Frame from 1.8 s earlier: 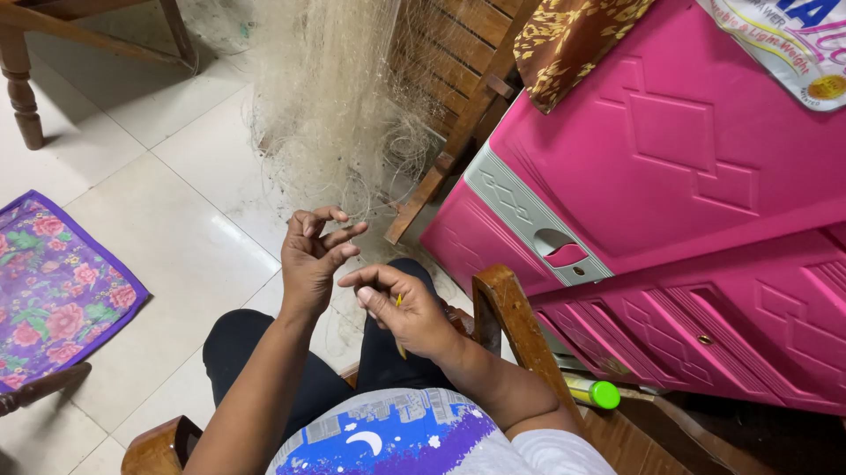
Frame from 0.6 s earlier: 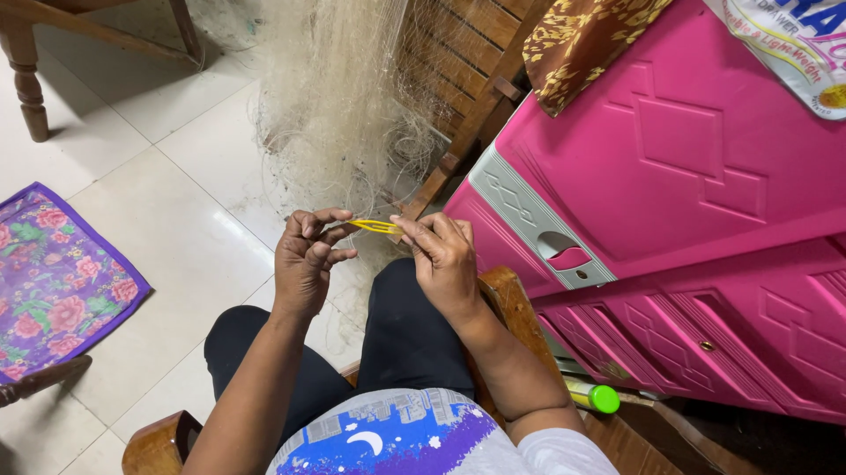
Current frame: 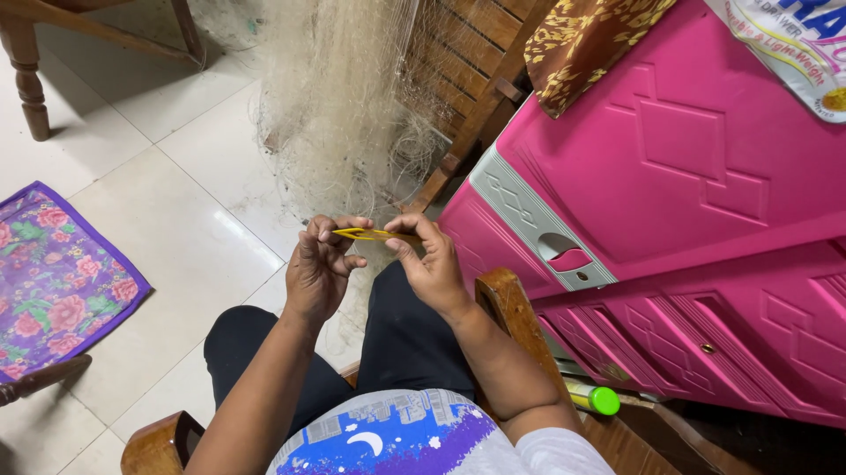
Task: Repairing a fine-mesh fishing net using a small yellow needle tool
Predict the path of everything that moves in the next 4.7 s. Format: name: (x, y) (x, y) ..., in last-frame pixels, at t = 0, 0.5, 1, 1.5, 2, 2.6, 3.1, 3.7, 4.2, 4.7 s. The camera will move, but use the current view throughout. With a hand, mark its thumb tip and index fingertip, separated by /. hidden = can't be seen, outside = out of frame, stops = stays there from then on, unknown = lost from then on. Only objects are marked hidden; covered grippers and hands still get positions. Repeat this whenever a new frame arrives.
yellow netting needle: (381, 235) (339, 231) (350, 231) (353, 321) (428, 265) (421, 185) (408, 180) (339, 217) (318, 335) (375, 307)
left hand: (299, 231)/(325, 238) (304, 233)/(325, 226) (330, 233)/(329, 233) (345, 228)/(328, 234) (334, 225)/(311, 229) (335, 204)/(315, 225) (334, 203)/(319, 220) (342, 205)/(325, 217) (347, 208)/(326, 222) (331, 207)/(335, 217)
right hand: (389, 239)/(387, 228) (361, 221)/(345, 192) (344, 234)/(343, 222) (351, 320)/(335, 325) (438, 254)/(425, 255) (414, 176)/(408, 179) (402, 179)/(398, 181) (368, 219)/(358, 204) (323, 331)/(302, 327) (367, 304)/(353, 307)

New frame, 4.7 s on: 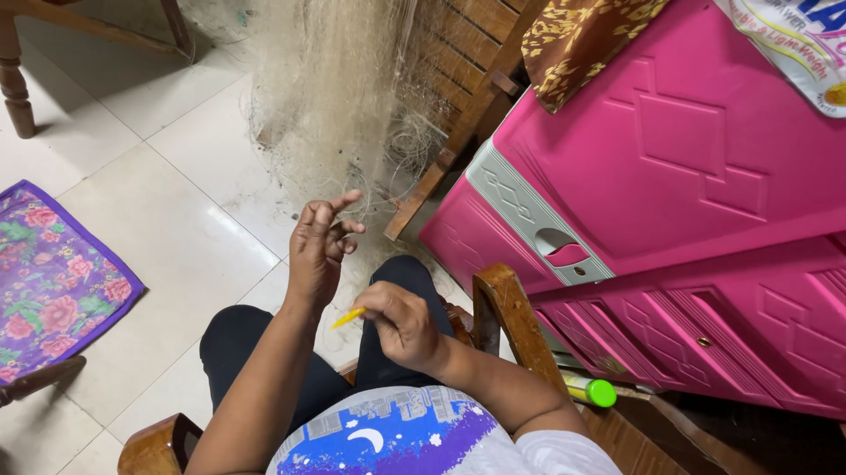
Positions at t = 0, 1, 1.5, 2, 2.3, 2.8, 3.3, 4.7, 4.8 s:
yellow netting needle: (370, 307) (372, 233) (372, 231) (362, 233) (337, 235) (292, 338) (342, 334) (411, 230) (408, 213)
left hand: (325, 206)/(329, 215) (295, 234)/(304, 236) (298, 233)/(307, 235) (313, 232)/(321, 234) (310, 237)/(325, 237) (270, 231)/(282, 236) (317, 220)/(283, 228) (289, 213)/(269, 227) (294, 215)/(275, 230)
right hand: (362, 304)/(348, 308) (385, 239)/(359, 226) (380, 236)/(361, 223) (365, 235)/(353, 225) (329, 239)/(341, 222) (276, 355)/(267, 350) (339, 334)/(326, 327) (406, 234)/(397, 222) (404, 215)/(388, 206)

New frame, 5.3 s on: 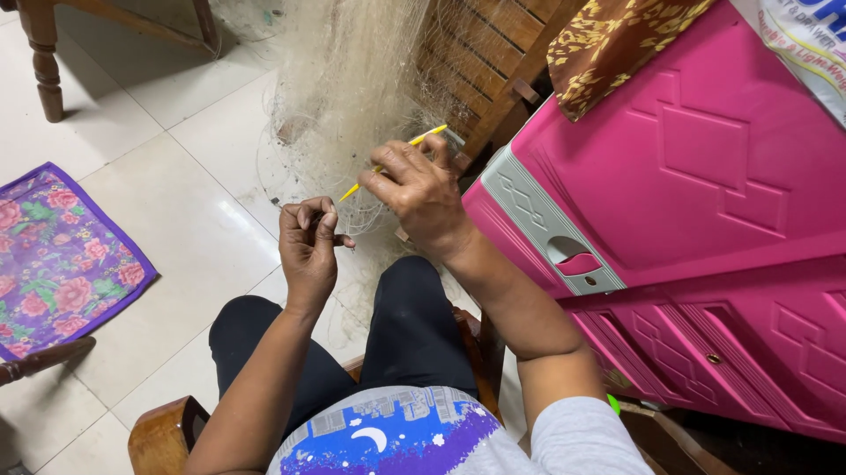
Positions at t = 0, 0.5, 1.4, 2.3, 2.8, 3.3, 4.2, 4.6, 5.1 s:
yellow netting needle: (390, 162) (384, 171) (411, 283) (430, 338) (407, 357) (406, 356) (376, 360) (380, 284) (373, 264)
translucent fine-mesh fishing net: (356, 100) (357, 99) (362, 104) (368, 109) (363, 106) (360, 104) (358, 110) (363, 112) (371, 111)
left hand: (327, 212)/(310, 224) (329, 211)/(312, 224) (328, 205)/(310, 223) (322, 212)/(295, 222) (331, 241)/(306, 232) (333, 247)/(304, 231) (356, 258)/(328, 245) (322, 273)/(330, 240) (283, 275)/(341, 247)
right hand: (367, 168)/(368, 183) (365, 179)/(366, 190) (408, 290)/(402, 288) (395, 337)/(370, 327) (370, 385)/(348, 361) (375, 379)/(348, 358) (335, 373)/(304, 368) (386, 270)/(360, 269) (366, 243)/(365, 239)

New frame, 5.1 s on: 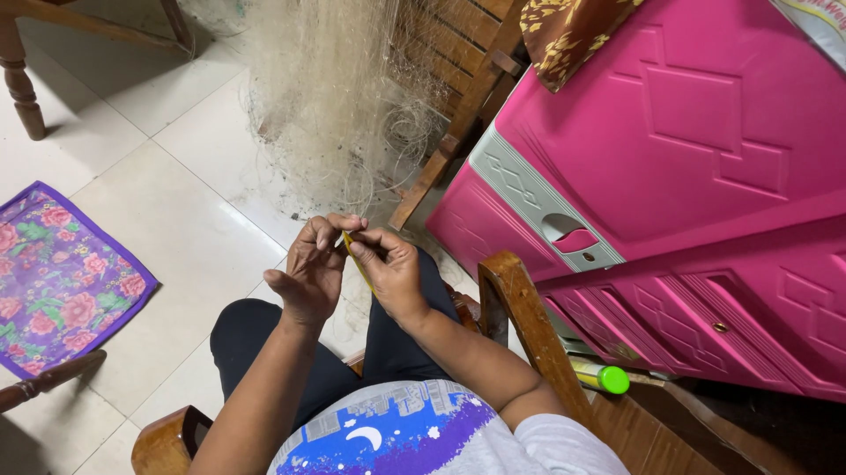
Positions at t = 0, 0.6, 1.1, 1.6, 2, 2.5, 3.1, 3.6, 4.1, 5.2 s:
yellow netting needle: (358, 261) (357, 247) (366, 243) (370, 238) (365, 236) (377, 262) (456, 285) (480, 289) (502, 319) (394, 194)
left hand: (259, 285)/(322, 248) (265, 248)/(325, 247) (257, 241)/(333, 246) (269, 232)/(336, 241) (270, 233)/(336, 241) (318, 225)/(335, 244) (326, 252)/(309, 244) (284, 219)/(304, 239) (281, 211)/(295, 237) (329, 215)/(321, 237)
right hand: (349, 241)/(348, 237) (353, 244)/(354, 239) (366, 240)/(363, 240) (367, 236)/(371, 237) (355, 236)/(356, 227) (380, 294)/(381, 298) (431, 289)/(420, 279) (455, 287)/(441, 284) (461, 312)/(454, 315) (363, 199)/(361, 188)

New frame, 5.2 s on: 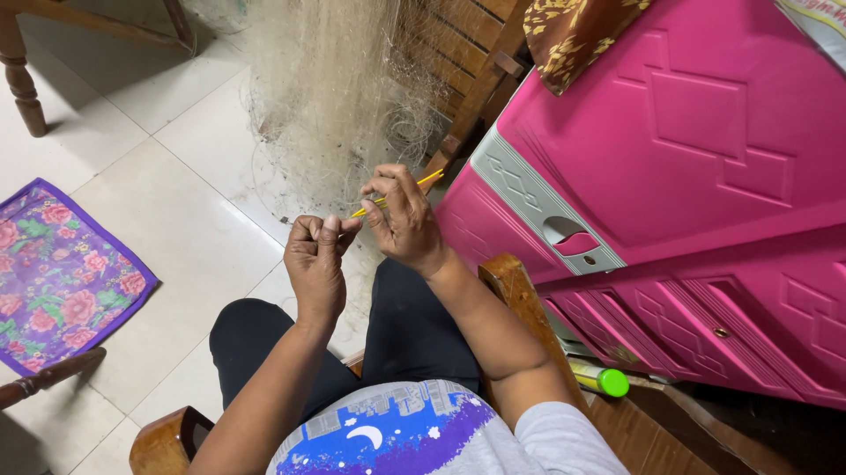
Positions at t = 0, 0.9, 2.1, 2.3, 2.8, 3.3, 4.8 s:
yellow netting needle: (397, 195) (338, 259) (432, 280) (436, 234) (405, 225) (399, 220) (249, 393)
left hand: (331, 216)/(323, 238) (343, 211)/(331, 231) (296, 216)/(310, 218) (284, 220)/(304, 223) (280, 228)/(299, 237) (281, 231)/(301, 240) (304, 236)/(291, 226)
right hand: (366, 201)/(363, 190) (318, 308)/(318, 302) (384, 281)/(373, 272) (400, 251)/(382, 202) (362, 232)/(359, 228) (360, 223)/(363, 230) (242, 425)/(231, 424)

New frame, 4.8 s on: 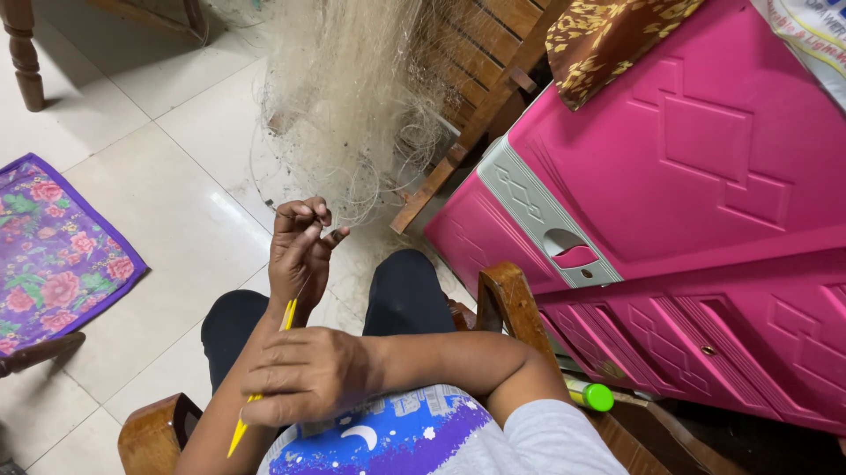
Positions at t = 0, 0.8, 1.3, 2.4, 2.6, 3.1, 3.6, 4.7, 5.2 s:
yellow netting needle: (262, 377) (269, 412) (394, 168) (451, 219) (397, 229) (363, 341) (388, 355) (362, 361) (361, 363)
left hand: (317, 229)/(307, 217) (341, 234)/(309, 217) (322, 211)/(303, 211) (319, 206)/(299, 215) (321, 205)/(304, 214) (326, 215)/(307, 220) (318, 213)/(301, 215) (320, 227)/(305, 225) (322, 229)/(308, 230)
right hand: (254, 409)/(242, 407) outside/(248, 471) (364, 189)/(363, 190) (458, 215)/(446, 211) (379, 239)/(385, 216) (334, 343)/(312, 340) (358, 373)/(328, 371) (340, 384)/(317, 391) (340, 387)/(315, 394)

